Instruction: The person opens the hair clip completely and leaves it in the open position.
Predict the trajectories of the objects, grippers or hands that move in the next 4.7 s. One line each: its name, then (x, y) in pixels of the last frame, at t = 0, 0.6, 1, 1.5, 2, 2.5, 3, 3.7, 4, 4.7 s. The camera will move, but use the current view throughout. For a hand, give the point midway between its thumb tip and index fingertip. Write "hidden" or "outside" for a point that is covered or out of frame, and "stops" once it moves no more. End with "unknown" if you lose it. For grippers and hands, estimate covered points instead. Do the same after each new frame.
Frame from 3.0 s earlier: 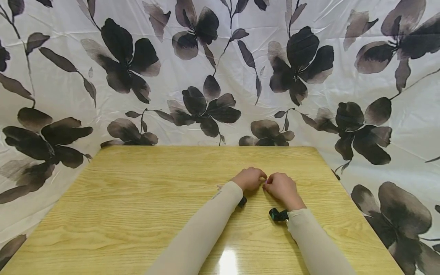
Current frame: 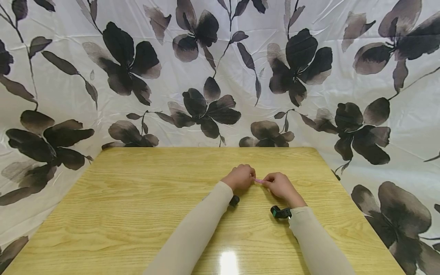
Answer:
pink hair clip: (259, 181) (253, 177) (249, 176) (242, 176) (232, 176) (226, 178) stops
left hand: (247, 179) (241, 176) (237, 175) (229, 176) (221, 176) (215, 178) (213, 180) stops
right hand: (256, 182) (249, 178) (244, 177) (236, 176) (228, 177) (222, 180) stops

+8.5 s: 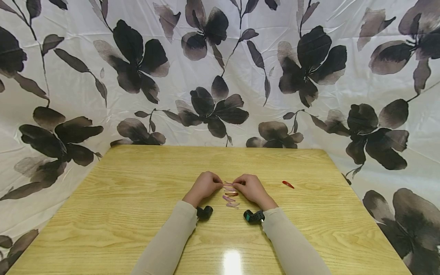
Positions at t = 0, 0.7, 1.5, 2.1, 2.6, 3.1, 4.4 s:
left hand: (217, 184) (219, 181) (244, 174) (258, 173) (266, 174) (274, 175) (275, 180)
right hand: (226, 184) (232, 181) (251, 176) (266, 173) (276, 174) (282, 178) (284, 185)

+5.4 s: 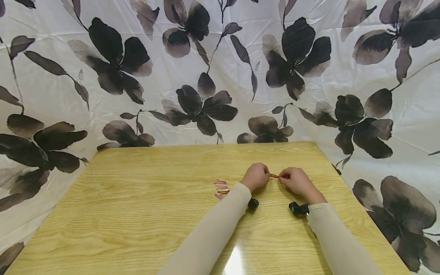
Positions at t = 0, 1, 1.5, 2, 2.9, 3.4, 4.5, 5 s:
red hair clip: (274, 176) (262, 170) (252, 171) (243, 171) (230, 175) (225, 178) stops
left hand: (262, 175) (249, 169) (238, 171) (230, 172) (219, 175) (215, 178) stops
right hand: (271, 178) (260, 171) (249, 172) (240, 172) (228, 175) (223, 178) stops

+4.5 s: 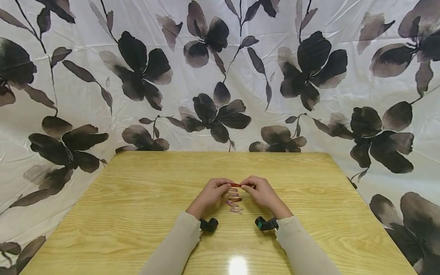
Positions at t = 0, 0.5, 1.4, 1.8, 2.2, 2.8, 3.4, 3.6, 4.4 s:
red hair clip: (236, 185) (236, 186) (235, 187) (234, 187) (231, 188) (226, 189) (220, 194) (219, 196) (219, 199)
left hand: (227, 183) (227, 184) (226, 185) (225, 185) (221, 184) (216, 184) (211, 188) (210, 190) (210, 193)
right hand: (234, 185) (234, 186) (234, 186) (232, 187) (228, 190) (222, 192) (217, 196) (215, 199) (215, 201)

